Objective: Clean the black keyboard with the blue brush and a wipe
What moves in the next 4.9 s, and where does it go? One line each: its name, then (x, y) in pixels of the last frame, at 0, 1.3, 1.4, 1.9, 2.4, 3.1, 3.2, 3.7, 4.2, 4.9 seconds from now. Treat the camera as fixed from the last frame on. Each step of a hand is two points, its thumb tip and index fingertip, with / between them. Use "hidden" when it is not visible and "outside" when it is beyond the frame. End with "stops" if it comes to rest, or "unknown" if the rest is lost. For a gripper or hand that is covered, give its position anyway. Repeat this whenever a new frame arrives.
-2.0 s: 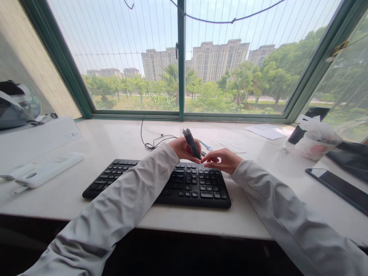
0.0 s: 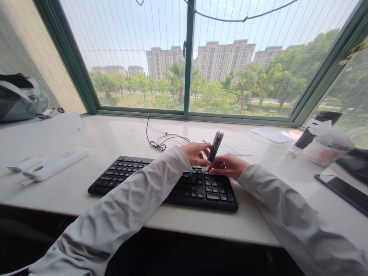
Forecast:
left hand: (211, 166)/(215, 155) (214, 169)/(222, 163) (215, 169)/(220, 164) (215, 167)/(219, 158) (216, 167)/(221, 153) (215, 169)/(219, 163) (215, 169)/(218, 163) (212, 167)/(211, 163) (216, 169)/(212, 163) (217, 167)/(219, 164)
right hand: (208, 174)/(209, 171) (221, 145)/(224, 155) (223, 142)/(228, 153) (220, 144)/(221, 152) (220, 144)/(222, 153) (220, 149)/(221, 157) (216, 158)/(218, 164) (210, 171)/(209, 170) (210, 171)/(213, 172) (210, 172)/(212, 173)

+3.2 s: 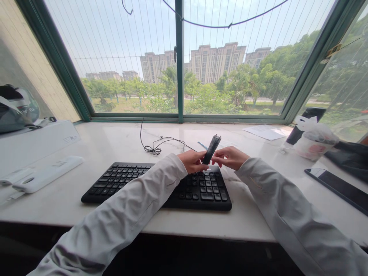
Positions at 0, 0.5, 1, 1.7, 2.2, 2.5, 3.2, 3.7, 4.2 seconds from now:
black stick-shaped tool: (212, 150) (204, 147) (207, 148) (208, 148) (206, 147) (208, 147) (212, 149) (205, 143) (201, 144)
left hand: (209, 169)/(212, 163) (206, 168)/(205, 164) (209, 170)/(206, 164) (210, 167)/(213, 164) (209, 167)/(207, 166) (209, 166)/(207, 166) (219, 159)/(213, 162) (213, 147)/(206, 154) (208, 145)/(206, 150)
right hand: (210, 159)/(212, 164) (204, 172)/(204, 171) stops

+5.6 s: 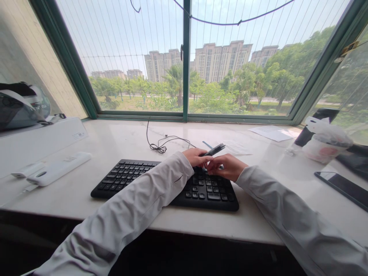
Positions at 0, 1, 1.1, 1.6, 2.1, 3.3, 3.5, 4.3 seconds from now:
black stick-shaped tool: (213, 152) (209, 158) (209, 158) (207, 156) (206, 154) (208, 145) (206, 142) (216, 139)
left hand: (215, 159)/(209, 165) (208, 171)/(204, 169) (208, 173)/(204, 170) (207, 173)/(203, 171) (208, 174)/(203, 171) (213, 161)/(208, 158) (212, 156)/(206, 153) (216, 150)/(220, 147)
right hand: (208, 173)/(208, 173) (213, 170)/(212, 170) (213, 170)/(212, 170) (212, 171)/(212, 170) (211, 170)/(212, 170) (213, 162)/(212, 160) (214, 155)/(212, 155) (215, 146)/(213, 140)

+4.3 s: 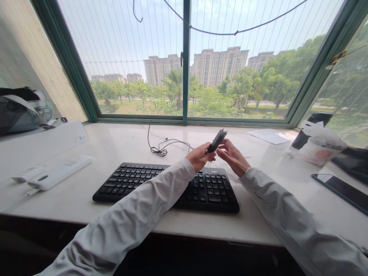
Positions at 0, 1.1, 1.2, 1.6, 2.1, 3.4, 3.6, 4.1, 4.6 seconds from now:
black stick-shaped tool: (216, 143) (219, 148) (218, 149) (219, 149) (216, 150) (216, 150) (219, 150) (206, 151) (212, 149)
left hand: (216, 153)/(220, 150) (207, 168)/(202, 167) (205, 165)/(201, 165) (203, 164)/(198, 162) (202, 172)/(199, 168) (207, 175)/(205, 172) (206, 172)/(205, 169) (199, 161)/(197, 159) (199, 160)/(198, 160)
right hand: (215, 149)/(213, 144) (209, 143)/(216, 155) (209, 143)/(216, 157) (208, 144)/(214, 158) (205, 147)/(212, 161) (205, 146)/(214, 161) (208, 144)/(216, 158) (195, 145)/(205, 160) (201, 145)/(211, 159)

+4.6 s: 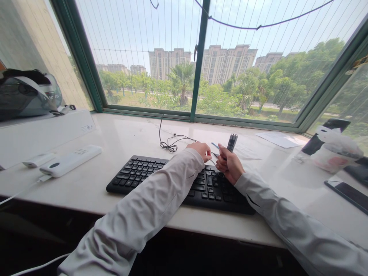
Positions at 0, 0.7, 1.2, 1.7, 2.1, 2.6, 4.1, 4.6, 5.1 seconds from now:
black stick-shaped tool: (229, 148) (232, 149) (229, 149) (230, 149) (228, 149) (218, 149) (213, 147) stops
left hand: (212, 159)/(209, 158) (211, 162)/(208, 161) (211, 162)/(209, 160) (215, 171)/(215, 168) (218, 173)/(217, 170) (213, 167)/(209, 165) (221, 148)/(218, 150) (215, 147)/(215, 149) (215, 147)/(216, 149)
right hand: (217, 144)/(226, 158) (220, 142)/(229, 158) (216, 145)/(224, 161) (218, 146)/(225, 162) (215, 149)/(219, 160) (211, 153)/(209, 158) (212, 165)/(209, 163) (217, 168)/(216, 169) (219, 167)/(219, 169)

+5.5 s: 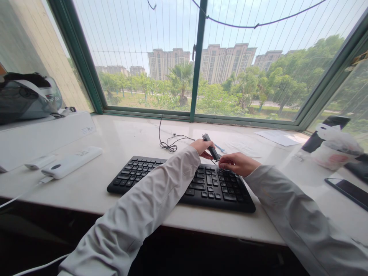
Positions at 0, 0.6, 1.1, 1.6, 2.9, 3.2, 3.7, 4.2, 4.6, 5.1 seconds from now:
black stick-shaped tool: (210, 147) (209, 147) (210, 148) (209, 149) (211, 149) (212, 151) (213, 154) (214, 157) (214, 149) (210, 144)
left hand: (215, 147)/(215, 148) (212, 146)/(212, 148) (214, 148)/(213, 151) (212, 148)/(213, 153) (220, 146)/(213, 153) (223, 153)/(215, 157) (222, 159)/(211, 156) (222, 163)/(223, 162) (222, 153)/(225, 155) (218, 146)/(221, 148)
right hand: (219, 166)/(219, 168) (218, 166)/(217, 168) (220, 167)/(218, 167) (219, 166)/(217, 167) (222, 166)/(220, 168) (220, 169)/(222, 171) (225, 167)/(223, 169) (224, 165)/(221, 168) (224, 164)/(219, 165) (229, 148)/(221, 158)

